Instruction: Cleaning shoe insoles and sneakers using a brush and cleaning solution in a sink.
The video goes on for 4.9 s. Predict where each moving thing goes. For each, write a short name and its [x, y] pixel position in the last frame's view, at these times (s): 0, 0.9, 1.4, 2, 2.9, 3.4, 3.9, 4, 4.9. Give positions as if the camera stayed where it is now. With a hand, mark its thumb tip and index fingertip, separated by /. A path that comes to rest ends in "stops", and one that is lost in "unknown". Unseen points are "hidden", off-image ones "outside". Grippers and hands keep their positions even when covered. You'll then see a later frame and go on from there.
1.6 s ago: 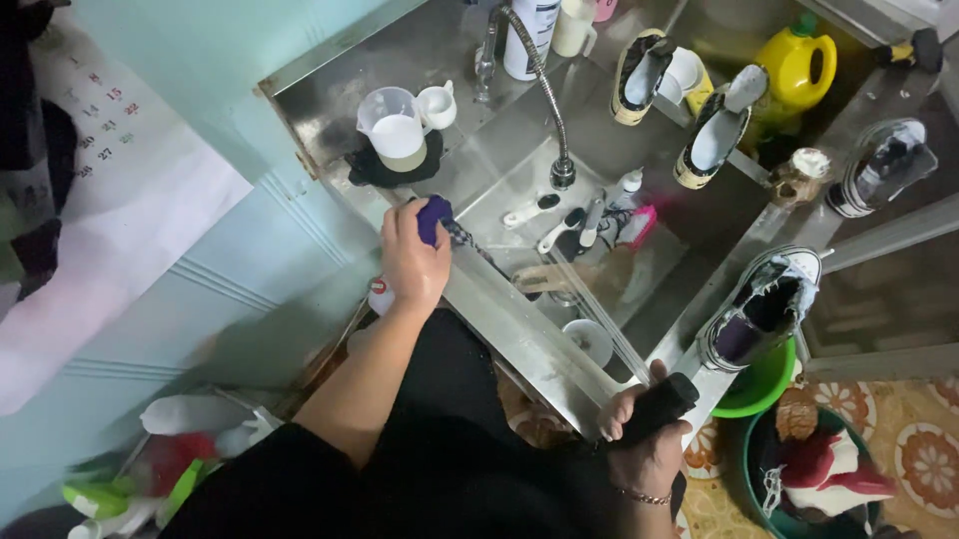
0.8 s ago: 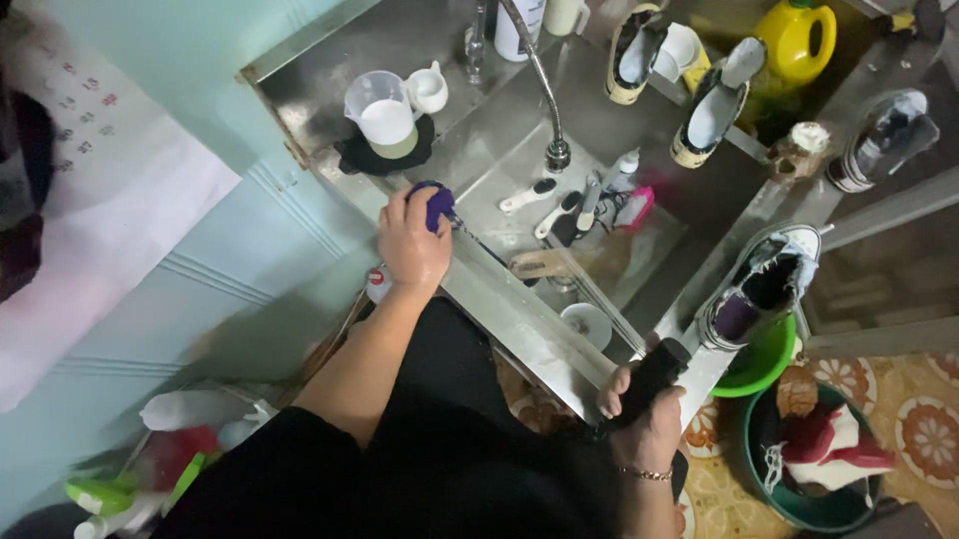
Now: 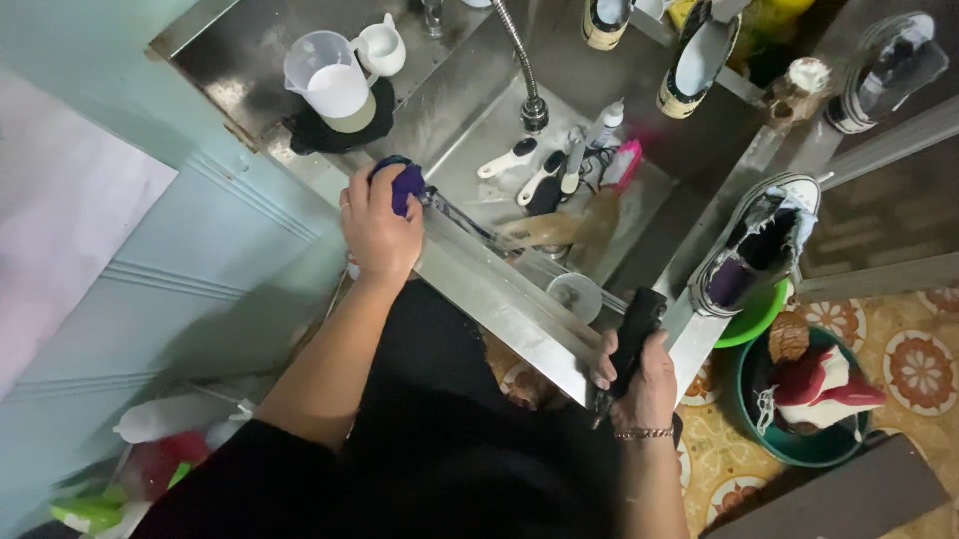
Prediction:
purple cloth: [403, 186] [354, 159] [340, 173] stops
black spray nozzle: [632, 341] [650, 336] [644, 334] [657, 360] [649, 362] [656, 360] stops
tan insole: [539, 231] [539, 231] [539, 231] [539, 231] [569, 239] [581, 227] [611, 240] [611, 241] [628, 254]
tan insole: [598, 225] [598, 225] [598, 225] [598, 225] [598, 225] [598, 225] [616, 254] [614, 257] [620, 265]
left hand: [409, 199]/[396, 166] [364, 175]/[347, 134] [427, 181]/[419, 153] [573, 304]/[575, 291] [554, 249]/[553, 224] [572, 240]/[558, 223] [601, 252]/[598, 241] [606, 257]/[602, 247] [609, 268]/[610, 249]
right hand: [667, 331]/[624, 331] [685, 331]/[636, 331] [668, 321]/[638, 339] [659, 357]/[661, 336] [651, 372]/[655, 340] [678, 369]/[638, 359] [678, 368]/[647, 358] stops

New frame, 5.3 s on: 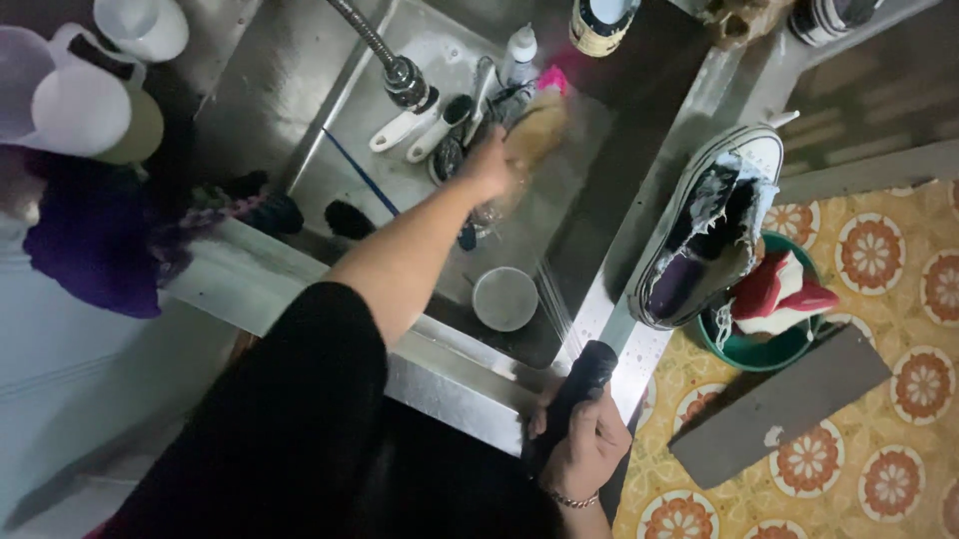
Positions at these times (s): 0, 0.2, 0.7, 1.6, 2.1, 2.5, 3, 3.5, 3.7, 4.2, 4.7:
black spray nozzle: [578, 392] [573, 391] [546, 378] [579, 362] [576, 372] [554, 380] [575, 379] [582, 379] [586, 381] [561, 375] [548, 375]
tan insole: [533, 132] [490, 118] [347, 158] [335, 155] stops
tan insole: [514, 168] [470, 166] [420, 170] [338, 178] stops
small white-handled brush: [402, 127] [402, 127] [402, 127] [435, 121] [461, 150] [464, 167] [466, 192] [496, 196] [522, 176] [521, 168] [521, 168]
small white-handled brush: [439, 129] [439, 129] [439, 129] [453, 110] [447, 173] [445, 204] [438, 228] [462, 221] [471, 219] [493, 213] [493, 213]
black brush: [448, 162] [448, 162] [448, 162] [453, 136] [466, 185] [475, 189] [474, 221] [491, 220] [495, 219] [476, 228] [476, 228]
long grey-white brush: [479, 99] [479, 99] [479, 99] [479, 99] [479, 99] [479, 99] [479, 99] [479, 99] [479, 99] [478, 69] [503, 116]
black shoelaces: [506, 105] [506, 105] [506, 105] [506, 105] [506, 105] [506, 105] [506, 105] [506, 105] [506, 105] [504, 84] [500, 124]
left hand: [517, 164]/[500, 131] [477, 146]/[457, 110] [357, 149]/[336, 146] [425, 168]/[414, 136] [444, 212]/[430, 215] [466, 219]/[461, 226] [466, 237]/[457, 238] [471, 243]/[470, 212] [518, 230]/[506, 203] [469, 128]/[473, 95] [484, 156]/[478, 139]
right hand: [592, 403]/[566, 387] [587, 399]/[563, 371] [573, 379]/[537, 372] [605, 373]/[568, 355] [603, 386]/[567, 359] [587, 399]/[544, 367] [606, 392]/[559, 371] [593, 395]/[563, 365] [592, 398]/[563, 368] [547, 405]/[534, 373] [540, 398]/[519, 379]

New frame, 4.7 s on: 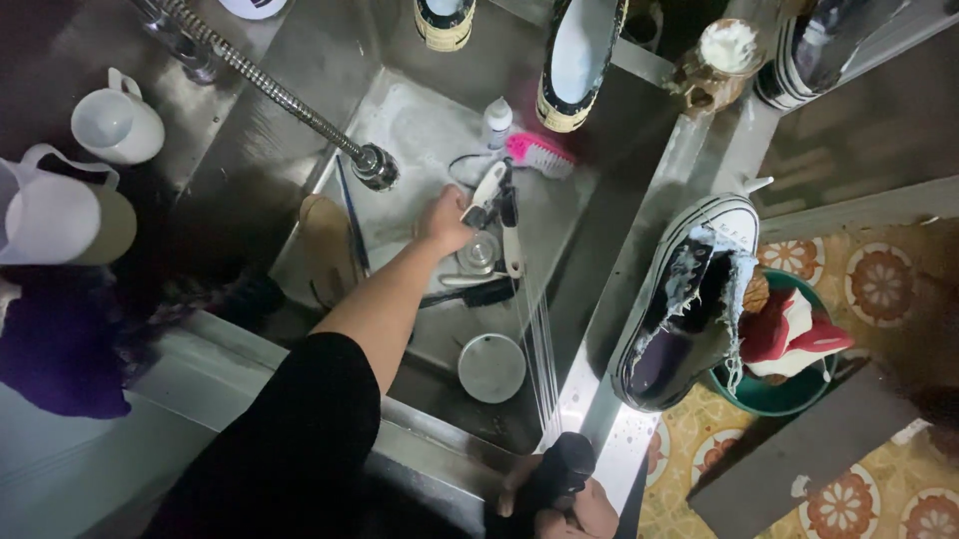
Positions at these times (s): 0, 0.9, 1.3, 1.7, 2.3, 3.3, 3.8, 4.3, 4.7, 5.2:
black spray nozzle: [554, 476] [555, 470] [549, 479] [516, 478] [521, 487] [517, 514] [528, 509] [534, 486] [509, 477] [503, 472]
long grey-white brush: [487, 190] [514, 204] stops
black shoelaces: [482, 202] [489, 189] [493, 193] [492, 188] [455, 227] stops
left hand: [472, 227]/[465, 211] [493, 237]/[519, 208] [503, 239]/[519, 215] [494, 207]/[507, 210] [395, 232]/[398, 229] [310, 369]/[304, 344] [308, 367]/[298, 343] [304, 365]/[298, 341] [305, 362]/[299, 339] [376, 419]/[368, 396]
right hand: [548, 504]/[522, 484] [545, 503]/[541, 462] [529, 506]/[529, 476] [509, 513]/[530, 427] [527, 520]/[509, 460] [543, 529]/[506, 481] [554, 523]/[521, 461] [565, 498]/[530, 453] [531, 473]/[507, 435] [518, 472]/[508, 407]

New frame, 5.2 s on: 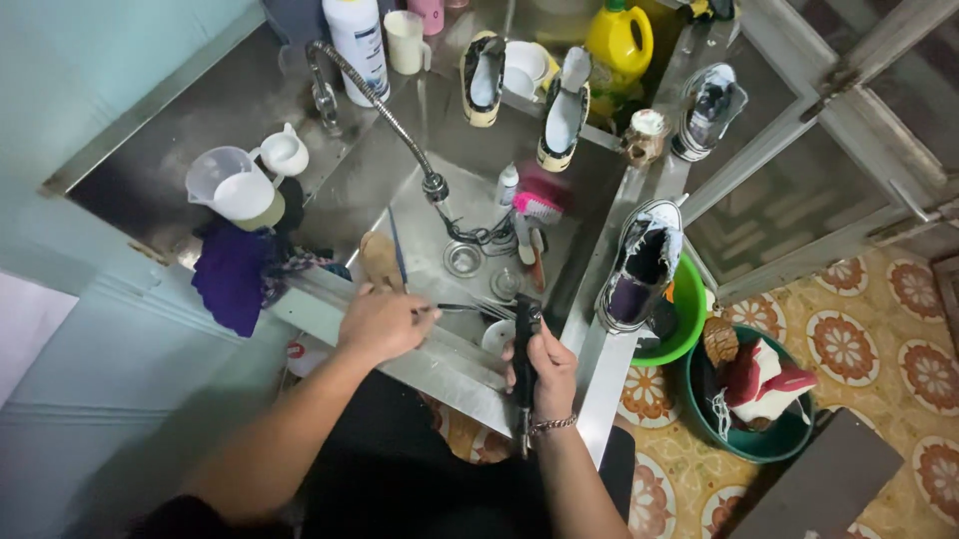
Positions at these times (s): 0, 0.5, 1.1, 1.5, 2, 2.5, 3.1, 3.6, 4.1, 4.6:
black spray nozzle: [526, 347] [521, 349] [520, 345] [521, 345] [519, 345] [496, 342] [486, 344] [482, 341] [482, 335] [515, 337]
left hand: [436, 317]/[427, 313] [492, 345]/[488, 350] [476, 284]/[480, 282] [474, 273]/[476, 274] [485, 273]/[481, 275] [503, 327]/[516, 329] [486, 328]/[501, 336] [479, 328]/[494, 328] [479, 324]/[491, 324] [491, 313]/[488, 302]
right hand: [536, 336]/[527, 308] [530, 336]/[520, 309] [528, 332]/[520, 310] [529, 334]/[521, 309] [531, 329]/[523, 306] [520, 314]/[537, 281] [498, 285]/[491, 281] [503, 275]/[491, 278] [503, 322]/[506, 306] [516, 353]/[503, 338]

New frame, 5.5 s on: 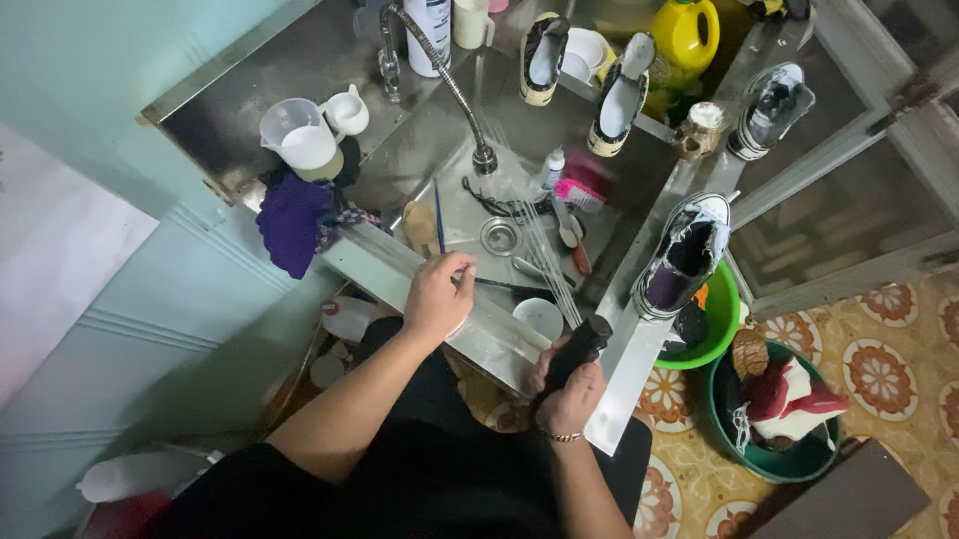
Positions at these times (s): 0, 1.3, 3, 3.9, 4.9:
black spray nozzle: [575, 355] [549, 345] hidden hidden hidden
left hand: [471, 270]/[472, 260] [522, 254]/[517, 267] [477, 316]/[477, 303] [499, 303]/[494, 299] [513, 316]/[509, 316]
right hand: [591, 364]/[561, 345] [569, 339]/[541, 342] [694, 473]/[679, 470] [644, 443]/[651, 453] [597, 459]/[617, 439]

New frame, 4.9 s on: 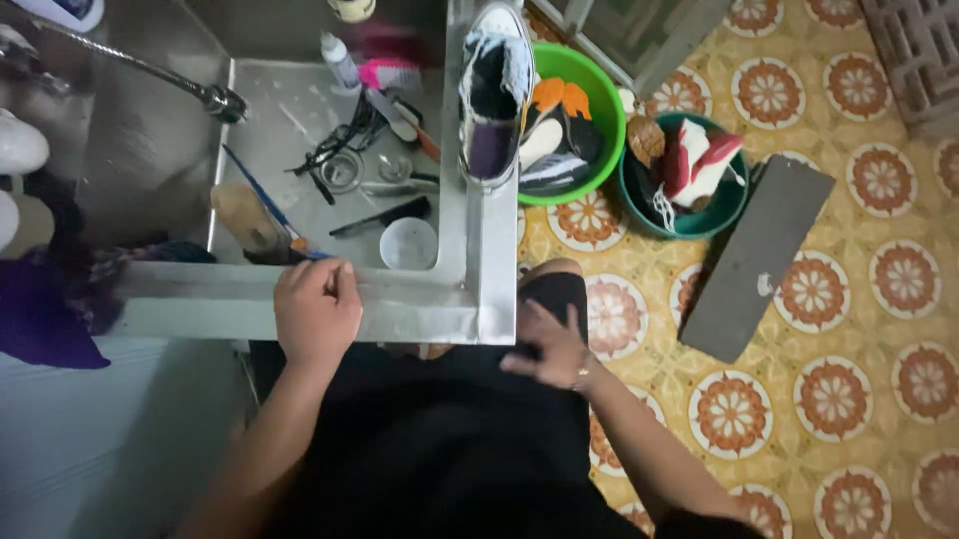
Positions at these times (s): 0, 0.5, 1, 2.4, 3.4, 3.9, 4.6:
black canvas sneaker with white toe cap: [494, 93] [494, 93] [494, 93] [494, 93] [494, 93] [498, 111] [479, 125]
right hand: [522, 332]/[537, 299] [549, 319]/[552, 296] [445, 486]/[414, 464] [512, 390]/[511, 358] [530, 199]/[534, 185] [490, 180]/[529, 156] [511, 183]/[524, 158]

